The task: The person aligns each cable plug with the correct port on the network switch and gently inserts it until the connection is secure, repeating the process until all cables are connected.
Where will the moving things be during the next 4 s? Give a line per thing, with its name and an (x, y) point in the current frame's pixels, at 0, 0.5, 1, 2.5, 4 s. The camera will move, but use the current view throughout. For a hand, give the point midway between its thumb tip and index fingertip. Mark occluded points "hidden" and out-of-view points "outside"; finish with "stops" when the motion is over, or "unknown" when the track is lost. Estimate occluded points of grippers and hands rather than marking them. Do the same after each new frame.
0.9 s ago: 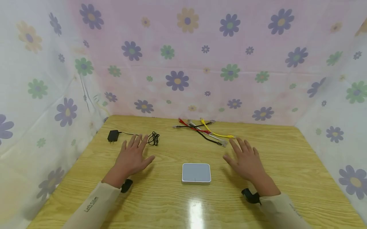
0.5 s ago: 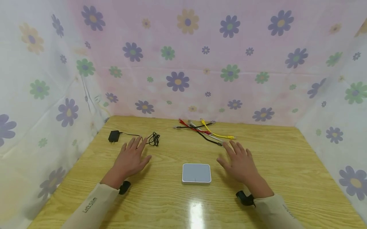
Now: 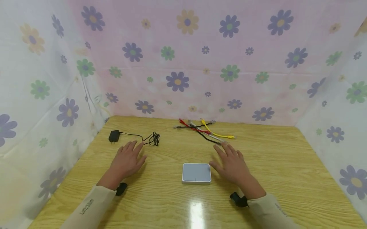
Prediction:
left hand: (141, 150) (136, 154) (131, 156) (126, 159) (147, 160)
right hand: (209, 154) (201, 158) (196, 164) (190, 172) (190, 170)

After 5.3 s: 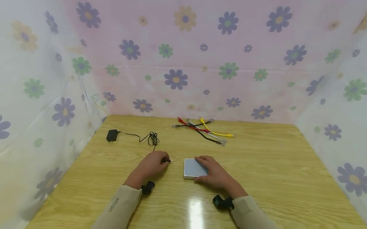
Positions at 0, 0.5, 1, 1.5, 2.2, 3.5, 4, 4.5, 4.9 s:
black power adapter with cord: (152, 138) (153, 140) (153, 143) (154, 145) (154, 147) stops
left hand: (166, 163) (169, 165) (173, 168) (175, 169) (177, 169) (179, 170) stops

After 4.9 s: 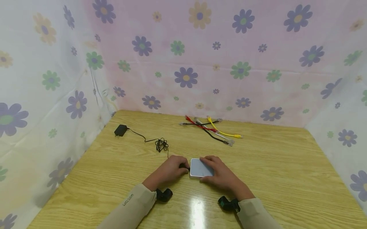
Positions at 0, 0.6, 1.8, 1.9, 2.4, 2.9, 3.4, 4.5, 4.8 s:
white network switch: (202, 168) (202, 168) (202, 168) (201, 169) (200, 170) (199, 172) (196, 171) (183, 163) (181, 162)
black power adapter with cord: (162, 144) (161, 145) (161, 144) (161, 144) (162, 138) (163, 136) (165, 134) (164, 127) (165, 126)
left hand: (186, 170) (186, 170) (186, 168) (186, 168) (188, 164) (192, 166) (194, 168) (183, 163) (182, 162)
right hand: (196, 168) (196, 168) (196, 168) (196, 167) (196, 167) (197, 165) (195, 163) (184, 157) (182, 155)

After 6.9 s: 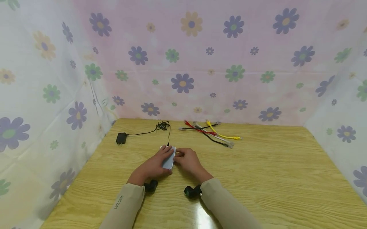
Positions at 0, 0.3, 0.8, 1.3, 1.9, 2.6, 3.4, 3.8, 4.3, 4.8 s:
short black ethernet cable: (200, 128) (200, 128) (200, 128) (200, 128) (200, 128) (200, 128) (204, 130) (202, 127) (199, 120) (203, 112)
right hand: (170, 154) (170, 154) (172, 153) (176, 148) (177, 139) (181, 133) (186, 134) (186, 128) (187, 117) (193, 108)

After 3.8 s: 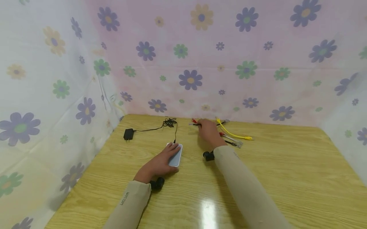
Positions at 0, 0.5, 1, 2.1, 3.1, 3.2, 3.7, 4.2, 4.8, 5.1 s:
short black ethernet cable: (210, 126) (207, 119) (211, 110) (211, 127) (215, 155) (214, 155) (211, 160) (208, 163) (206, 165) (206, 165)
right hand: (193, 125) (194, 115) (201, 105) (200, 121) (197, 147) (195, 149) (190, 156) (188, 161) (186, 164) (185, 165)

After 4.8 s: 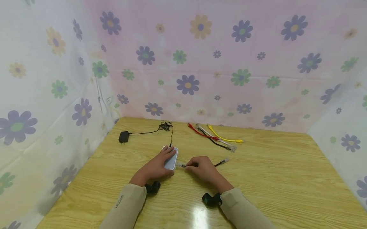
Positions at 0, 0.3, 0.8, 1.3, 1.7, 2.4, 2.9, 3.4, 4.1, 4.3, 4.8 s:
right hand: (182, 168) (180, 168) (179, 169) (178, 168) (178, 168) (177, 169) (177, 169) (178, 170) (180, 165) (181, 162) (184, 152)

